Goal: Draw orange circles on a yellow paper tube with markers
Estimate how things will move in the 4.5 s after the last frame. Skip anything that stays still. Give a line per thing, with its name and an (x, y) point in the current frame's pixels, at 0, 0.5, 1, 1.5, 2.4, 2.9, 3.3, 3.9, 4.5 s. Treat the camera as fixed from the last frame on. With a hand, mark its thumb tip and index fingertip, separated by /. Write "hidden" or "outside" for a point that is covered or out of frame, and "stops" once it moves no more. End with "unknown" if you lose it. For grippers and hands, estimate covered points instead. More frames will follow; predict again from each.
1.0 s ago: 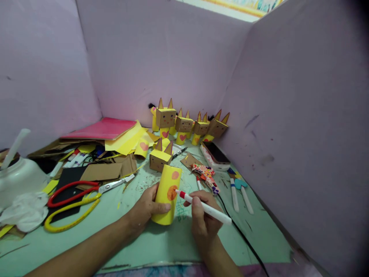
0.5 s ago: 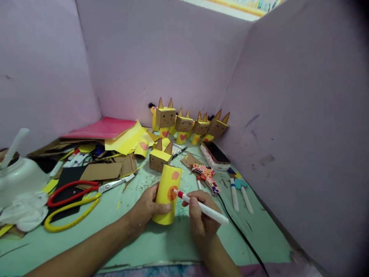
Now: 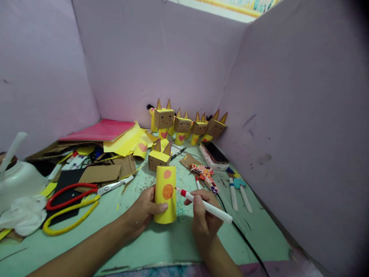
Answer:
white marker with red collar: (205, 205) (198, 203) (195, 206) (198, 205) (199, 203) (198, 206) (196, 208) (193, 210) (192, 211)
right hand: (197, 198)/(189, 200) (189, 198)/(184, 199) (186, 200)/(179, 199) (188, 199)/(182, 200) (192, 196)/(185, 199) (190, 198)/(183, 202) (188, 202)/(182, 205) (185, 205)/(180, 207) (184, 204)/(179, 205)

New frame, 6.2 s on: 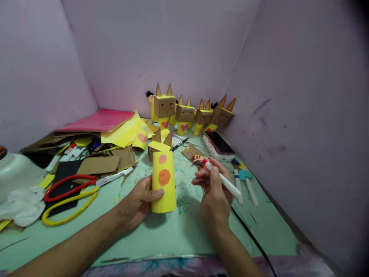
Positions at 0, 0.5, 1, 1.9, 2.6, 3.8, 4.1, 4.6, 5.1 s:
yellow paper tube with orange circles: (164, 182) (172, 189) (175, 184) (174, 194) (169, 195) stops
white marker with red collar: (222, 178) (202, 164) (190, 159) (210, 166) (211, 182) (208, 180) (208, 178) (207, 178) (204, 178)
left hand: (168, 192)/(171, 180) (172, 200)/(183, 188) (170, 192)/(184, 198) (183, 202)/(182, 185) (180, 199)/(173, 179) stops
right hand: (213, 168)/(208, 161) (192, 164)/(195, 154) (188, 164)/(184, 158) (206, 163)/(199, 158) (199, 175)/(195, 181) (197, 172)/(191, 179) (200, 169)/(194, 178) (196, 169)/(191, 177) (193, 171)/(188, 176)

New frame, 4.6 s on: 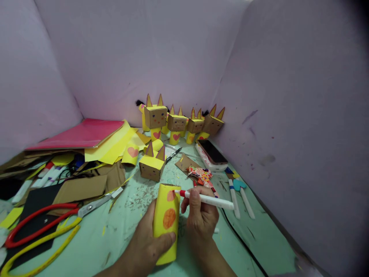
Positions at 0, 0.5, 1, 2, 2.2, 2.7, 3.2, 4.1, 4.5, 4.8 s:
yellow paper tube with orange circles: (167, 223) (166, 223) (166, 223) (166, 223) (166, 223) (167, 223) (166, 223) (166, 221) (163, 217) (164, 218)
white marker with red collar: (205, 199) (201, 200) (197, 202) (207, 199) (207, 199) (203, 199) (198, 201) (205, 203) (203, 206) (198, 207)
left hand: (177, 230)/(171, 201) (177, 230)/(172, 201) (176, 231)/(172, 203) (177, 231)/(171, 200) (177, 231)/(171, 200) (177, 233)/(172, 201) (177, 231)/(173, 203) (177, 228)/(172, 202) (173, 222)/(168, 197) (175, 223)/(169, 195)
right hand: (192, 191)/(188, 198) (189, 192)/(184, 198) (186, 195)/(181, 202) (197, 190)/(190, 204) (197, 190)/(190, 202) (191, 191)/(186, 197) (185, 195)/(180, 201) (195, 197)/(190, 194) (189, 201)/(188, 199) (185, 201)/(184, 199)

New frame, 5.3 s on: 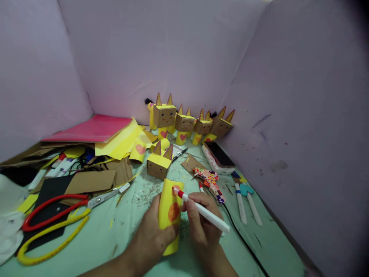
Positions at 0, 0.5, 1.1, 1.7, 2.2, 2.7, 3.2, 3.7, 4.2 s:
white marker with red collar: (202, 209) (202, 211) (215, 209) (206, 209) (208, 209) (208, 210) (205, 214) (202, 212) (211, 210)
left hand: (183, 221)/(176, 198) (180, 221)/(175, 199) (177, 225)/(174, 199) (184, 229)/(177, 198) (183, 227)/(177, 198) stops
right hand: (189, 203)/(187, 202) (190, 205)/(187, 208) (205, 200)/(202, 201) (193, 203)/(191, 200) (196, 201)/(193, 201) (195, 202)/(192, 204) (192, 207)/(189, 209) (190, 206)/(187, 207) (198, 201)/(195, 207)

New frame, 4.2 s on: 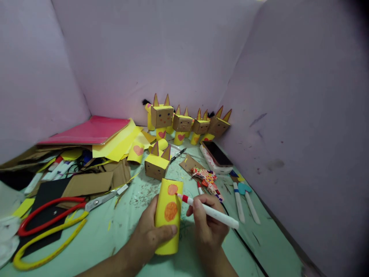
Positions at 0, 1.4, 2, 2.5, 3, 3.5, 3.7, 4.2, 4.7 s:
yellow paper tube with orange circles: (168, 216) (169, 216) (169, 217) (170, 217) (170, 216) (170, 217) (168, 214) (158, 201) (162, 197)
white marker with red collar: (208, 210) (199, 209) (203, 206) (203, 208) (202, 210) (203, 210) (211, 208) (198, 215) (191, 220)
left hand: (180, 226)/(174, 200) (181, 226)/(175, 200) (181, 229)/(176, 200) (181, 226)/(176, 200) (182, 223)/(175, 198) (182, 225)/(175, 197) (180, 224)/(173, 197) (158, 193)/(164, 190) (158, 205)/(167, 199)
right hand: (196, 201)/(193, 207) (187, 202)/(183, 203) (190, 200)/(188, 202) (189, 202)/(187, 203) (188, 204)/(187, 202) (189, 204)/(188, 201) (200, 199)/(197, 198) (174, 227)/(189, 198) (171, 227)/(180, 205)

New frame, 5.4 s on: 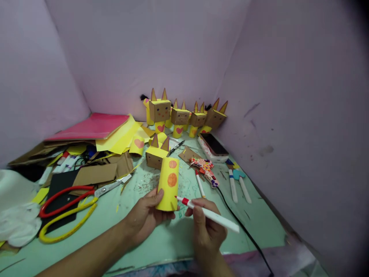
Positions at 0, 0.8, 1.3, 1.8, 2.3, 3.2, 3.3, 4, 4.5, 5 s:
white marker with red collar: (208, 213) (204, 209) (203, 208) (201, 208) (200, 208) (196, 209) (197, 209) (205, 202) (205, 205) (206, 209)
right hand: (193, 209)/(188, 208) (191, 203)/(185, 203) (190, 202)/(185, 201) (189, 203)/(184, 202) (187, 202)/(182, 202) (184, 206)/(178, 205) (185, 204)/(179, 207) (194, 196)/(189, 201) (193, 199)/(189, 200) (195, 203)/(187, 205)

